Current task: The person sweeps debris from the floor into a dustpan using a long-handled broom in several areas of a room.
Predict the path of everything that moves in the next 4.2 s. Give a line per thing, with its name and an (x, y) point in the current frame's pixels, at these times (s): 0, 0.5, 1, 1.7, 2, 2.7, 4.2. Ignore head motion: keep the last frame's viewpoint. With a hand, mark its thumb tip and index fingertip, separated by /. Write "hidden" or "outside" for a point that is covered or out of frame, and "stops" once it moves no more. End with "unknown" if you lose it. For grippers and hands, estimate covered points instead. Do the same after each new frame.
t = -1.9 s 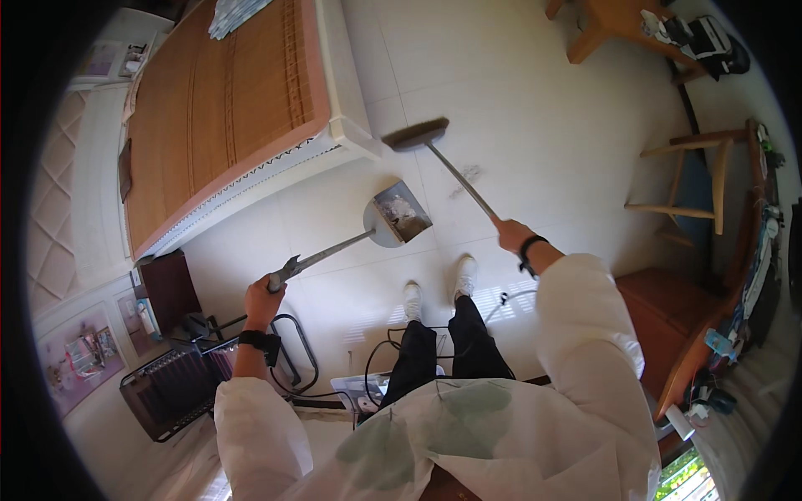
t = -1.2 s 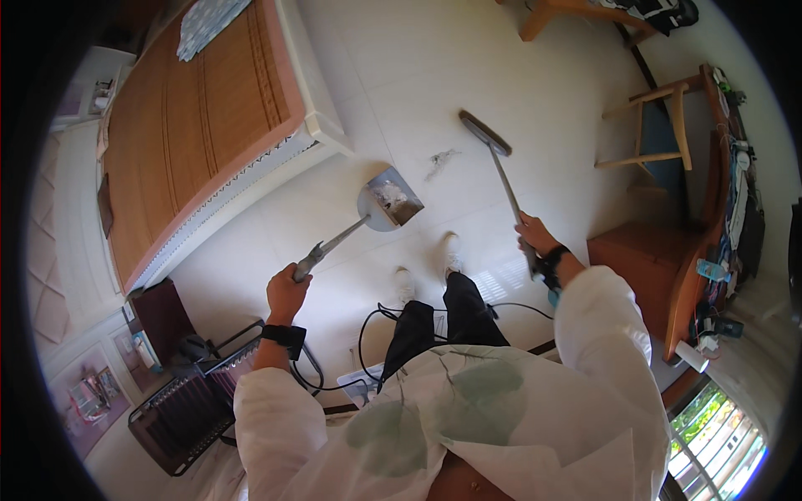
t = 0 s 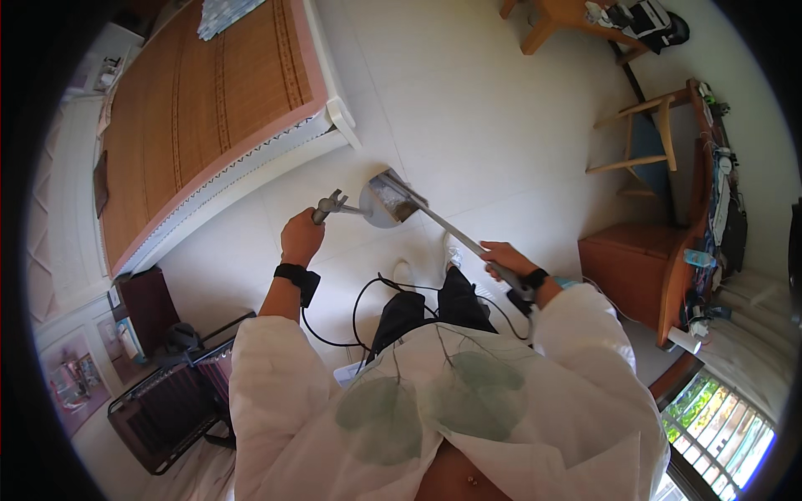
long-handled grey broom: (449, 228) (464, 231) (472, 223) (424, 232) (423, 191) (467, 226) outside
long-handled grey dustpan: (378, 207) (362, 216) (355, 224) (337, 243) (334, 253) (368, 228) outside
left hand: (321, 220)/(316, 217) (306, 237)/(302, 234) (297, 256)/(292, 253) (279, 288)/(271, 286) (281, 321)/(269, 315) (310, 294)/(299, 293) outside
right hand: (481, 254)/(478, 244) (469, 253)/(470, 256) (494, 252)/(494, 250) (450, 245)/(444, 241) (426, 236)/(428, 228) (489, 261)/(486, 260) outside

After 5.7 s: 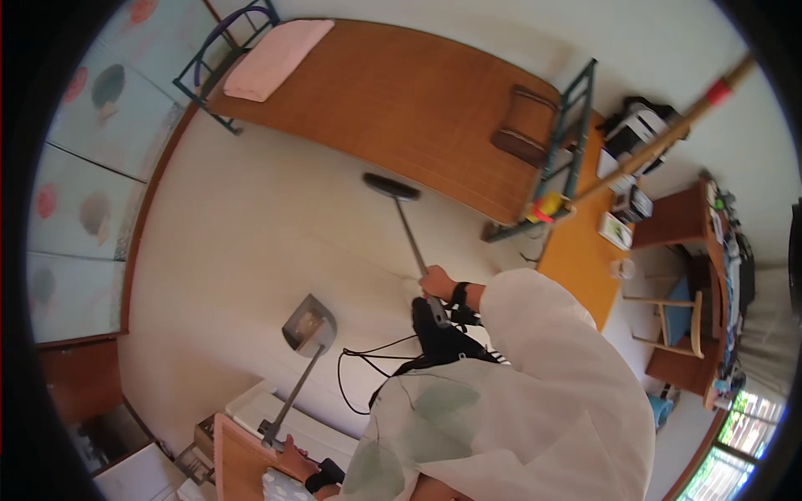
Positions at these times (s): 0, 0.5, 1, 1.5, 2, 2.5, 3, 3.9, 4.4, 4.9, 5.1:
long-handled grey broom: (411, 242) (406, 211) (425, 204) (411, 197) (394, 185) (355, 160) (350, 161) (305, 171) (292, 155) (334, 217) (348, 214)
long-handled grey dustpan: (315, 333) (284, 269) (283, 238) (291, 233) (288, 234) (281, 230) (276, 232) (259, 232) (256, 231) (244, 242) (246, 244)
left hand: (287, 434)/(285, 438) (232, 359)/(229, 365) (209, 326)/(204, 328) (201, 308)/(197, 308) (204, 311)/(201, 312) (207, 312)/(202, 313) (213, 326)/(209, 328) (221, 325)/(218, 330) (220, 325)/(217, 330) (220, 307)/(215, 312) (221, 308)/(216, 312)
right hand: (420, 279)/(421, 280) (407, 241)/(413, 231) (417, 205)/(427, 201) (418, 178)/(423, 178) (399, 167)/(406, 164) (348, 171)/(358, 160) (342, 186)/(353, 174) (329, 202)/(330, 188) (314, 174)/(310, 164) (369, 234)/(368, 223) (373, 242)/(377, 231)

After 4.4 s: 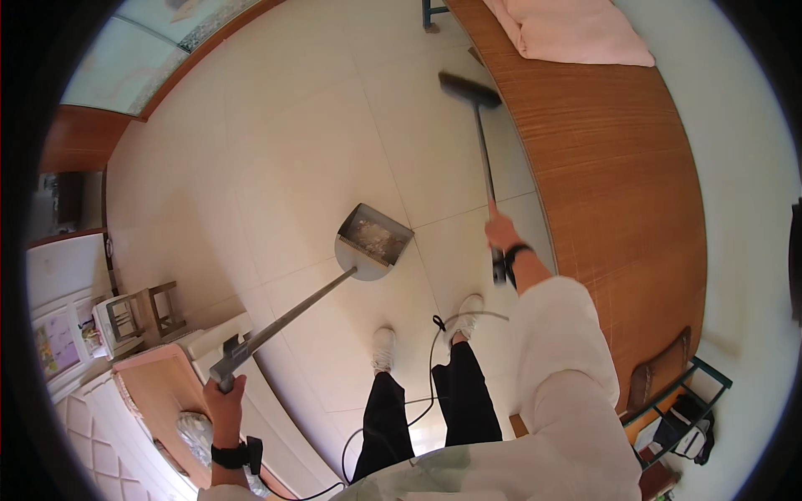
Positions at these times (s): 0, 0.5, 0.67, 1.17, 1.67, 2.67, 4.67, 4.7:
long-handled grey broom: (486, 167) (481, 355) (500, 378) (429, 377) (472, 340) outside (636, 445) (637, 442)
long-handled grey dustpan: (366, 252) (346, 305) (349, 323) (352, 340) (377, 326) (383, 348) (548, 468) (550, 468)
left hand: (241, 375)/(234, 382) (252, 364)/(240, 358) (255, 374)/(243, 368) (256, 355)/(246, 348) (251, 343)/(243, 330) (259, 311)/(240, 286) (541, 490)/(549, 476) (540, 492)/(548, 478)
right hand: (490, 224)/(494, 200) (497, 420)/(504, 396) (495, 435)/(505, 415) (422, 408)/(426, 404) (434, 396)/(448, 391) outside (628, 449)/(627, 447) (630, 445)/(629, 443)

